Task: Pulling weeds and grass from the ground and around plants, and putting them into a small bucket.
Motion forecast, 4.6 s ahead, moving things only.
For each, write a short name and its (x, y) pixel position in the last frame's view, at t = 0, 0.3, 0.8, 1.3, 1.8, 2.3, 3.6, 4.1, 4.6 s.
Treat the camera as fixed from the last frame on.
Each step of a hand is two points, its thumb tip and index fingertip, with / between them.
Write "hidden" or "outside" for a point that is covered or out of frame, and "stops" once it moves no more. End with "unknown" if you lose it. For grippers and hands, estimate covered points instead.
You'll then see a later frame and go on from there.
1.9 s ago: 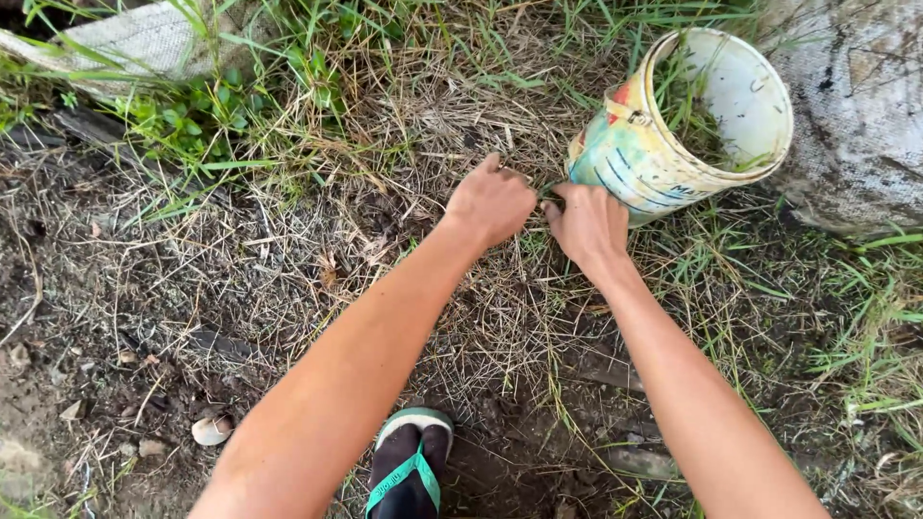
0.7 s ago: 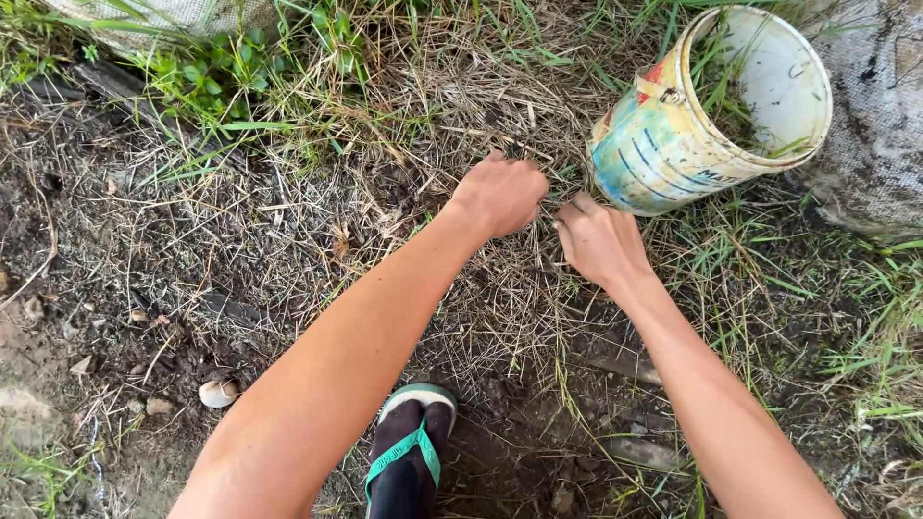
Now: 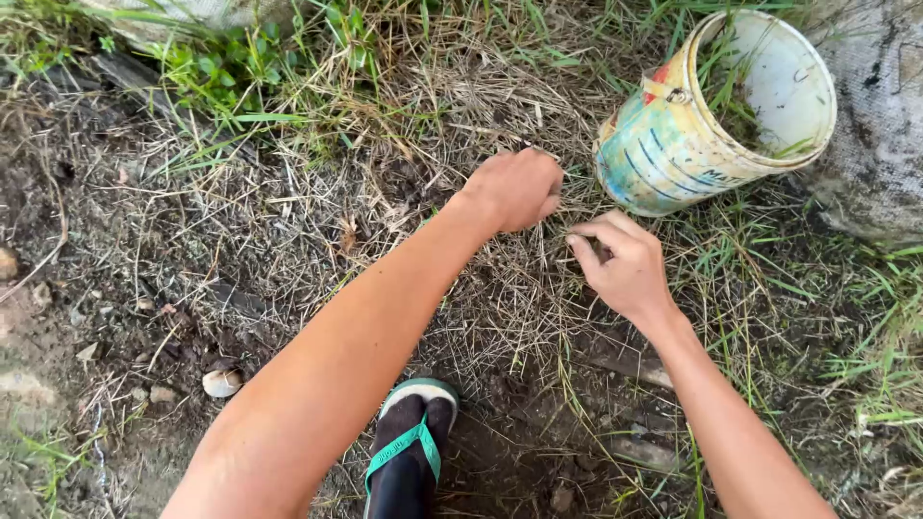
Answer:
small weed sprig: (562, 218) (601, 187) (844, 99) (816, 109) (759, 110) hidden hidden hidden hidden
bunch of long stringy grass: (562, 332) (562, 332) (562, 332) (562, 332) (562, 332) (562, 332) (562, 332) (560, 306) (562, 309)
left hand: (546, 202)/(537, 195) (587, 187)/(585, 179) (803, 109)/(794, 94) (795, 83)/(798, 68) (738, 77)/(726, 47) (585, 172)/(577, 165) (562, 220)/(548, 202) (556, 204)/(555, 206) (567, 240)/(560, 234)
right hand: (572, 242)/(574, 231) (617, 195)/(624, 183) (841, 116)/(849, 95) (821, 125)/(838, 114) (834, 117)/(813, 100) (635, 189)/(626, 187) (586, 213)/(580, 191) (576, 209)/(576, 201) (582, 244)/(588, 242)

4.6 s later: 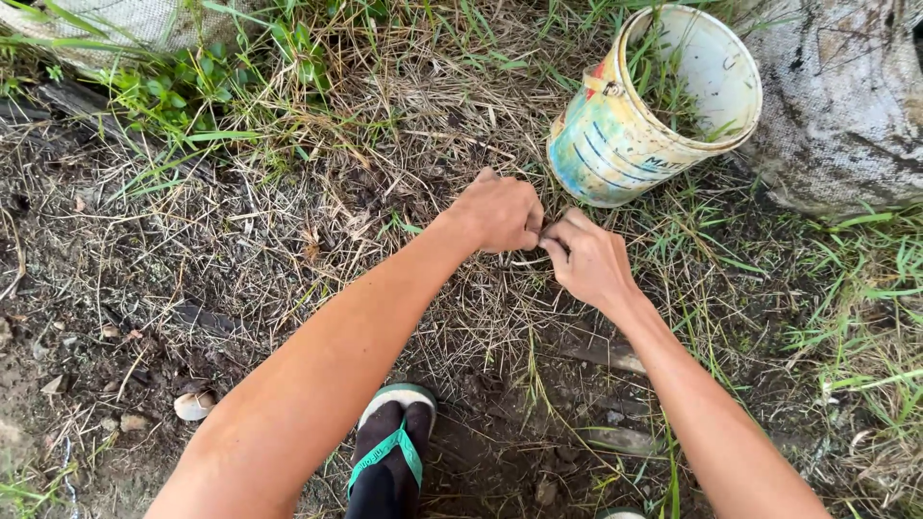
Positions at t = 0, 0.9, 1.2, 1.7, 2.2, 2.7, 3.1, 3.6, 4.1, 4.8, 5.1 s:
bunch of long stringy grass: (535, 310) (557, 304) (604, 304) (644, 299) (653, 275) (731, 240) (738, 235) (722, 223) (621, 209) (543, 141) (708, 37)
left hand: (530, 242)/(524, 237) (564, 231)/(560, 223) (634, 245)/(622, 249) (683, 250)/(689, 256) (700, 216)/(691, 200) (621, 308)/(598, 302) (684, 282)/(666, 266) (680, 263)/(675, 245) (584, 166)/(586, 179) (491, 69)/(504, 79) outside
right hand: (546, 245)/(552, 243) (602, 287)/(606, 288) (688, 260)/(685, 260) (732, 252)/(725, 255) (686, 246)/(674, 244) (830, 202)/(817, 202) (845, 187)/(833, 182) (848, 168)/(830, 167) (680, 188)/(670, 185) (554, 151)/(546, 157) (736, 26)/(715, 28)

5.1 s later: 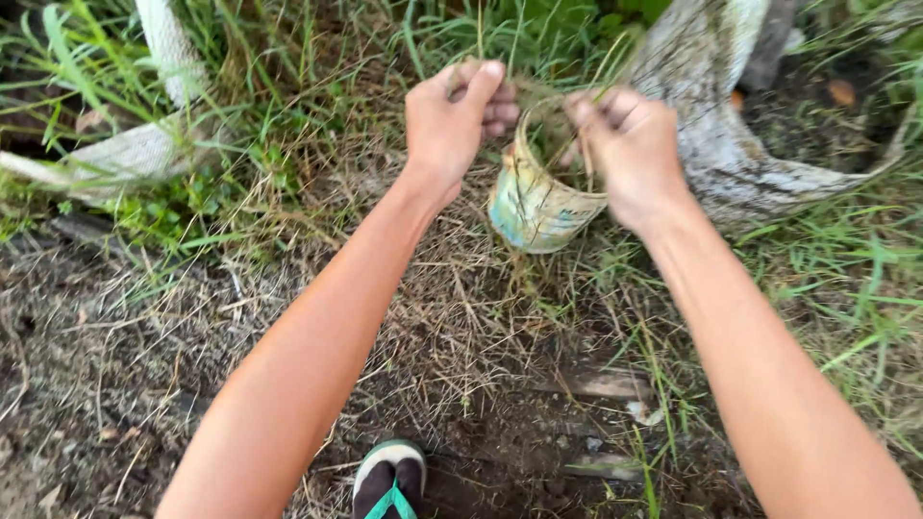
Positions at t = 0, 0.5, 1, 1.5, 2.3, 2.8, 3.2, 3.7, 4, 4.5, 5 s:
bunch of long stringy grass: (537, 123) (608, 102) (555, 159) (545, 173) (588, 174) stops
small tuft of green grass: hidden hidden hidden hidden hidden hidden (587, 307) (542, 298) (539, 295) (545, 298) (546, 299)
left hand: (494, 68)/(504, 81) (574, 105)/(571, 109) (553, 180)/(526, 175) (546, 191)/(527, 174) (591, 170)/(570, 150) (671, 243)/(657, 219) (545, 315)/(537, 300) (504, 320)/(499, 312) (502, 320)/(496, 312) (520, 317)/(514, 305) (516, 323)/(511, 307)
right hand: (573, 109)/(562, 111) (640, 119)/(637, 122) (563, 194)/(558, 192) (551, 212)/(555, 213) (706, 145)/(721, 132) (701, 278)/(711, 279) (620, 319)/(614, 313) (563, 306)/(566, 298) (570, 305)/(569, 305) (585, 324)/(584, 320) (577, 310)/(580, 307)

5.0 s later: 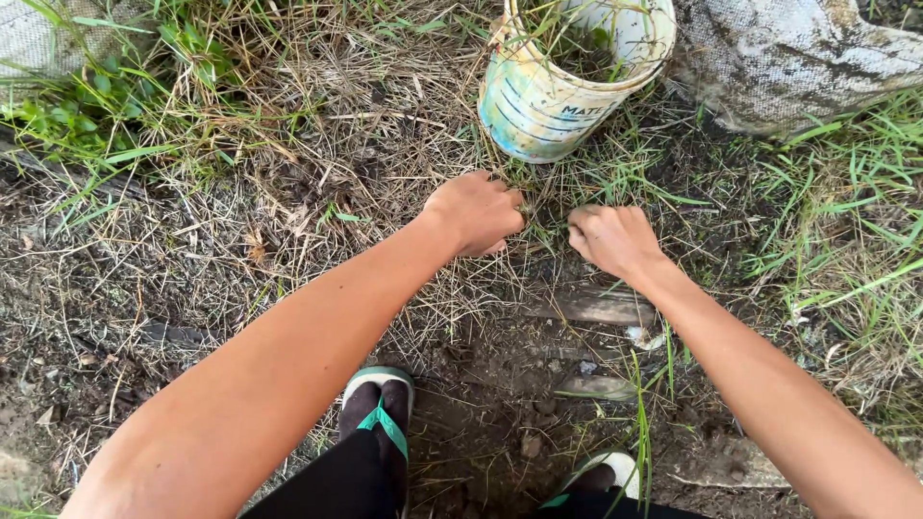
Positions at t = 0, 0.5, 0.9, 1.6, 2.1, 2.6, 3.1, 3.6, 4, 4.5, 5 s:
small tuft of green grass: (537, 218) (539, 225) (557, 217) (624, 57) (619, 50) (583, 61) (581, 67) (624, 66) (614, 63) (603, 59) (603, 59)
left hand: (496, 249)/(491, 229) (499, 248)/(494, 227) (522, 224)/(516, 207) (592, 134)/(602, 96) (601, 116)/(583, 27) (598, 137)/(555, 77) (577, 165)/(577, 71) (588, 131)/(619, 39) (645, 121)/(644, 88) (776, 180)/(772, 169) (733, 262)/(738, 251)
right hand: (575, 229)/(579, 225) (560, 236)/(559, 228) (581, 222)/(578, 213) (673, 73)/(657, 51) (666, 35)/(666, 8) (612, 75)/(601, 68) (598, 93)/(616, 131) (673, 53)/(669, 37) (722, 148)/(731, 135) (811, 269)/(810, 263) (843, 316)/(829, 309)

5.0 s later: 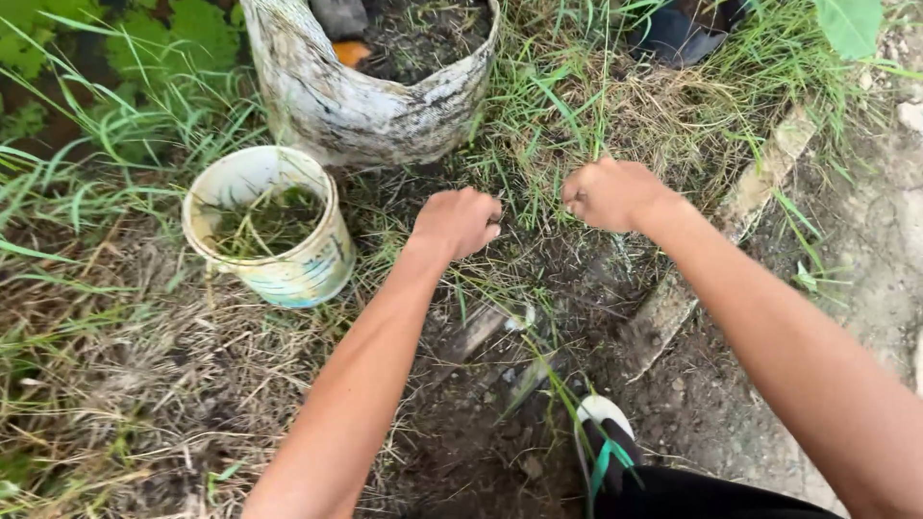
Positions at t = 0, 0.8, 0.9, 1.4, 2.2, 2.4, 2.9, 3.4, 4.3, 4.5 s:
handful of thin grass blades: (512, 223) (512, 223) (512, 223) (504, 217) (497, 218) (492, 224) (493, 222) (493, 218) (497, 184) (477, 165)
left hand: (493, 232)/(491, 221) (479, 225)/(494, 205) (484, 223)/(492, 207) (494, 216)/(496, 214) (482, 216)/(481, 215) (477, 217)/(476, 217) (479, 217)/(475, 215) (470, 218)/(473, 218) (483, 191)/(480, 189) (461, 182)/(453, 180)
right hand: (573, 207)/(567, 207) (532, 204)/(535, 202) (538, 206)/(536, 200) (524, 212)/(538, 207) (517, 216)/(508, 214) (506, 233)/(508, 230) (517, 234)/(519, 229) (512, 229)/(513, 226) (513, 181)/(512, 174) (494, 164)/(493, 157)

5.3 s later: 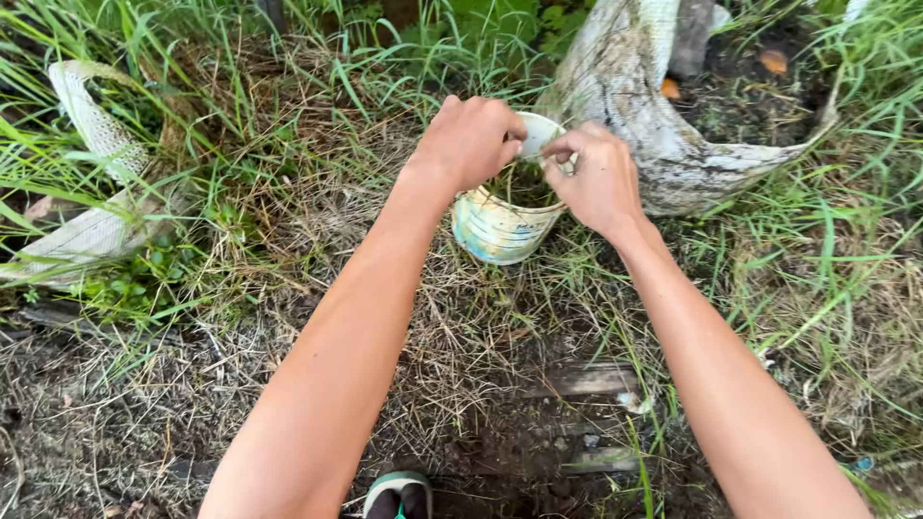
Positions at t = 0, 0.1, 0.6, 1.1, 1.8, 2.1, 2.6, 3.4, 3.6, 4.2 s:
handful of thin grass blades: (539, 159) (535, 157) (538, 156) (530, 144) (523, 156) (532, 154) (518, 153) (497, 152) stops
left hand: (517, 147)/(517, 142) (519, 143)/(516, 131) (504, 169)/(497, 154) (490, 139)/(493, 140) (496, 137)/(479, 122) (515, 126)/(502, 110) (608, 160)/(597, 150) (584, 246)/(591, 233) (573, 246)/(568, 251) (565, 243)/(560, 248)
right hand: (552, 165)/(550, 153) (545, 168)/(555, 160) (563, 156)/(560, 147) (547, 150)/(547, 130) (538, 161)/(531, 157) (550, 146)/(549, 145) (634, 218)/(635, 219) (630, 267)/(622, 258) (594, 263)/(591, 258) (584, 251)/(586, 253)

